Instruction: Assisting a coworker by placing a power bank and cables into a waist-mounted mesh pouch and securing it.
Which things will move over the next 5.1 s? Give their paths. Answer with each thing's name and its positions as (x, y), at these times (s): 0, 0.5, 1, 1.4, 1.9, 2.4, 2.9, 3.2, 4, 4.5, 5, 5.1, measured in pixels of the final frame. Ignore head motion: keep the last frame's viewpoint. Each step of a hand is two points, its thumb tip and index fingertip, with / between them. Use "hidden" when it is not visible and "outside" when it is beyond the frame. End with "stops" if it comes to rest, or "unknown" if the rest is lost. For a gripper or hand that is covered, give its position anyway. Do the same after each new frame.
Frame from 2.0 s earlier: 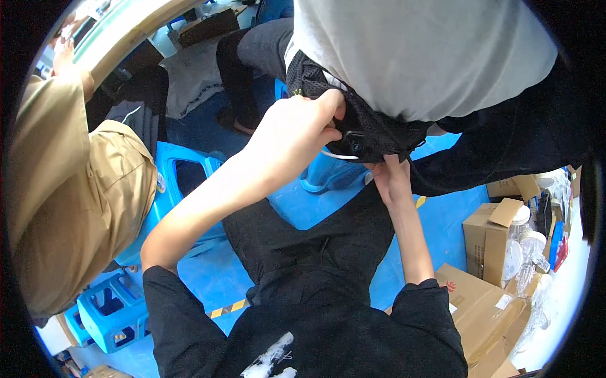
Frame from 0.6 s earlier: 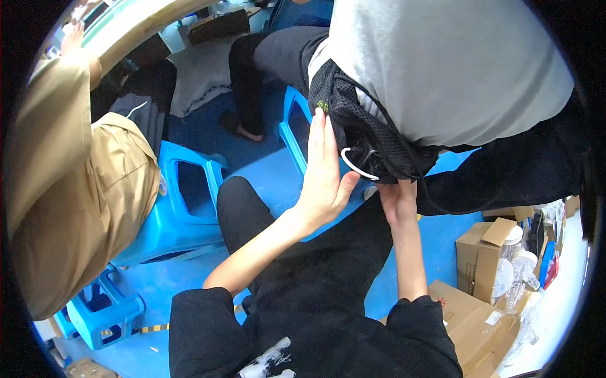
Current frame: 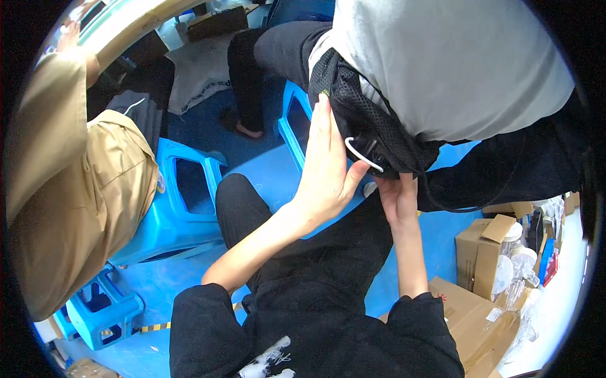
black mesh waist pouch: (369, 123) (374, 126) (376, 131) (385, 139) (383, 138) (379, 137) (379, 134) (379, 133) (375, 127) (369, 123) (371, 124) (374, 121)
left hand: (370, 162)/(331, 105) (356, 145)/(356, 136) (346, 146)/(343, 139) (356, 131)/(350, 126) (353, 138)/(352, 134) (352, 136)/(350, 134) (353, 136)/(351, 133) (353, 136)/(351, 134) (356, 144)/(354, 132) (347, 171)/(342, 143) (359, 162)/(352, 143) (361, 150)/(352, 139)
right hand: (404, 164)/(393, 145) (403, 165)/(396, 145) (397, 168)/(392, 147) (390, 168)/(391, 146) (386, 171)/(392, 150) (392, 169)/(388, 154) (393, 169)/(389, 155) unknown

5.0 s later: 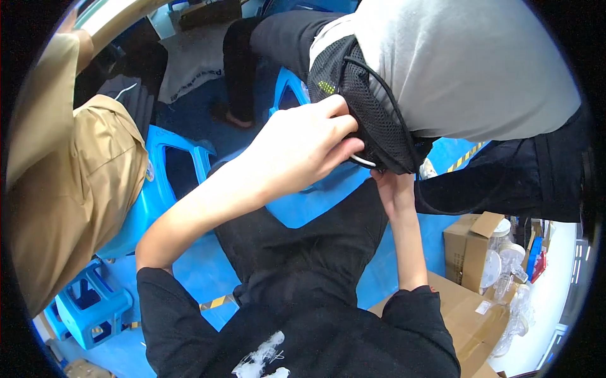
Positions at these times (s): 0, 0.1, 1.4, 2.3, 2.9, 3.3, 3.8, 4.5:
black mesh waist pouch: (367, 113) (371, 111) (377, 116) (376, 109) (369, 110) (384, 110) stops
short white cable: (362, 161) (362, 161) (362, 161) (362, 161) (344, 146) (353, 158) (337, 149) (358, 144)
left hand: (356, 150)/(350, 130) (359, 138)/(350, 126) (348, 122)/(345, 117) (350, 130)/(352, 114) (337, 152)/(338, 133) (341, 164)/(355, 154) (328, 142)/(335, 138) (339, 131)/(350, 127)
right hand: (399, 160)/(388, 142) (401, 158)/(389, 142) (399, 154)/(391, 141) (404, 152)/(389, 139) (408, 157)/(389, 144) (419, 169)/(400, 147) (421, 172)/(401, 150) (420, 178)/(404, 155)

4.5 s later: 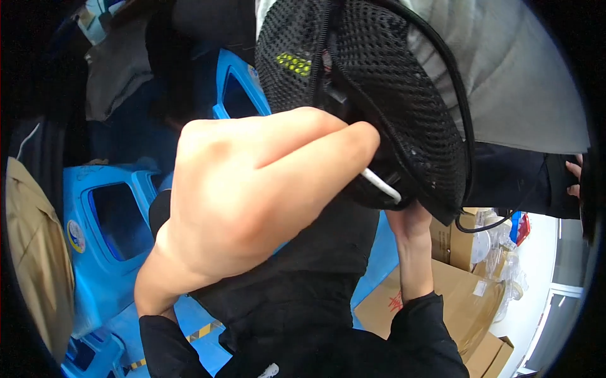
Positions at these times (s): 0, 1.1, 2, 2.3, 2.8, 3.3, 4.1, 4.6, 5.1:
black mesh waist pouch: (369, 94) (419, 46) (418, 47) (417, 45) (417, 47) (420, 50) (393, 73) (391, 82) (384, 86)
black power bank: (386, 180) hidden hidden hidden hidden hidden (419, 162) (410, 171) (407, 169)
short white cable: (379, 183) (439, 137) (444, 137) (443, 136) (442, 138) (432, 139) (388, 172) (377, 198) (372, 194)
left hand: (324, 145)/(347, 136) (406, 123)/(387, 110) (399, 129)/(381, 116) (392, 130)/(391, 114) (390, 131)/(391, 117) (386, 136)/(390, 115) (364, 148)/(373, 119) (367, 176)/(373, 133) (379, 181)/(384, 150)
right hand: (428, 184)/(397, 148) (457, 167)/(434, 129) (457, 166)/(436, 125) (452, 163)/(437, 128) (451, 175)/(433, 126) (447, 156)/(424, 127) (440, 176)/(409, 137) (435, 176)/(408, 143) (437, 165)/(402, 134)

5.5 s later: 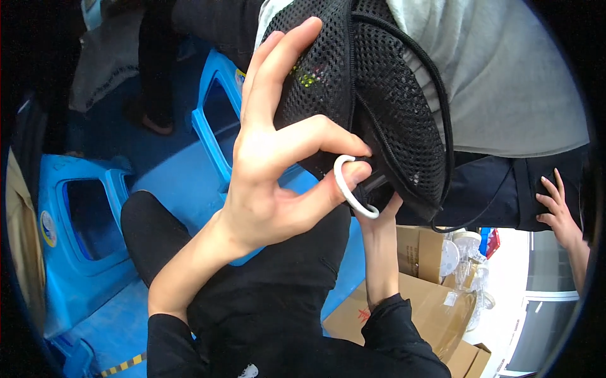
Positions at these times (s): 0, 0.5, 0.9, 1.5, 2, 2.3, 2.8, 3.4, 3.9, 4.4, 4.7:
black mesh waist pouch: (365, 104) (362, 102) (362, 102) (351, 99) (352, 98) (353, 99) (348, 96) (348, 118) (323, 103) (339, 93) (348, 101)
black power bank: (375, 181) (371, 181) (371, 178) (362, 178) (360, 178) (359, 177) (353, 175) (371, 186) (371, 186) (426, 179) (419, 178)
short white cable: (345, 189) (339, 188) (340, 185) (331, 185) (330, 187) (329, 186) (321, 184) (324, 198) (364, 165) (451, 190) (436, 186)
left hand: (352, 166)/(343, 146) (351, 166)/(337, 144) (353, 164)/(337, 142) (346, 160)/(333, 137) (343, 164)/(329, 139) (347, 163)/(334, 139) (340, 162)/(326, 134) (284, 176)/(297, 159) (284, 193)/(310, 177) (276, 181)/(298, 164) (282, 175)/(272, 145)
right hand: (410, 166)/(367, 138) (406, 171)/(369, 136) (406, 172)/(369, 141) (402, 173)/(370, 140) (402, 182)/(368, 142) (403, 185)/(372, 143) (398, 184)/(368, 139) (360, 270)/(372, 253) (378, 166)/(383, 163) (476, 160)/(451, 168) (481, 163)/(458, 171)

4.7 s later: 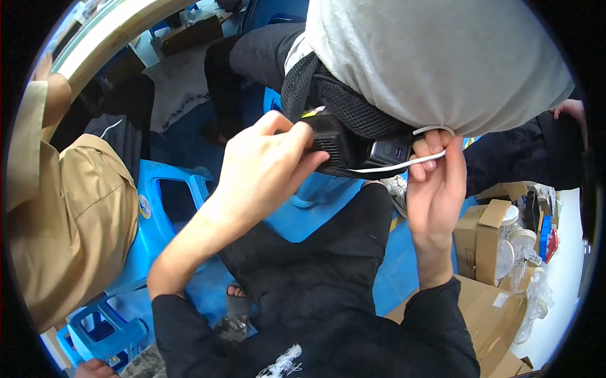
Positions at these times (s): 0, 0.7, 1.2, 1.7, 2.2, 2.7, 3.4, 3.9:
black mesh waist pouch: (348, 112) (339, 114) (337, 104) (337, 105) (343, 108) (326, 109) (347, 109) (336, 110)
black power bank: (390, 151) (374, 150) (362, 147) (354, 146) (373, 142) (359, 159) (386, 156) (363, 144)
short white cable: (421, 160) (393, 157) (378, 176) (371, 173) (389, 149) (371, 179) (399, 176) (343, 147)
left hand: (315, 163)/(305, 145) (321, 153)/(320, 115) (313, 136)/(314, 86) (309, 138)/(319, 124) (314, 153)/(324, 139) (328, 165)/(336, 153) (354, 175)/(342, 162) (313, 137)/(337, 114)
right hand: (460, 135)/(440, 145) (375, 161)/(400, 144) (363, 185)/(390, 151) (344, 161)/(382, 126) (380, 166)/(384, 121) (361, 176)/(364, 142) (379, 171)/(383, 129) (366, 164)/(367, 123)

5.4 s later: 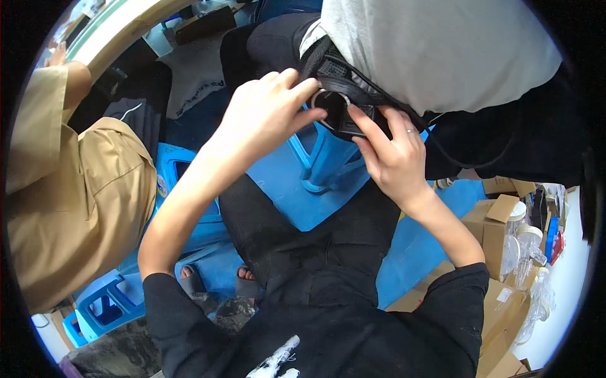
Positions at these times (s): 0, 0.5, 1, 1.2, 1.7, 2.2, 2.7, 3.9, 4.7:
black mesh waist pouch: (348, 94) (350, 92) (353, 89) (354, 86) (357, 96) (360, 106) (421, 152) (386, 132) (379, 121)
black power bank: (358, 119) (357, 122) (357, 125) (358, 127) (358, 130) (357, 134) (424, 121) (392, 129) (386, 136)
short white cable: (327, 94) (335, 95) (334, 95) (329, 91) (347, 125) (347, 125) (347, 125) hidden hidden
left hand: (320, 112)/(307, 91) (321, 96)/(302, 90) (300, 106)/(294, 95) (294, 100)/(300, 87) (313, 117)/(319, 105) (320, 137)/(332, 128) (384, 147)/(390, 130) (365, 139)/(373, 123) (343, 138)/(354, 128)
right hand: (362, 140)/(354, 109) (358, 138)/(352, 110) (348, 141)/(333, 103) (348, 140)/(330, 105) (353, 148)/(372, 118) (363, 153)/(376, 121) (441, 151)/(442, 100) (407, 162)/(413, 127) (412, 159)/(416, 143)

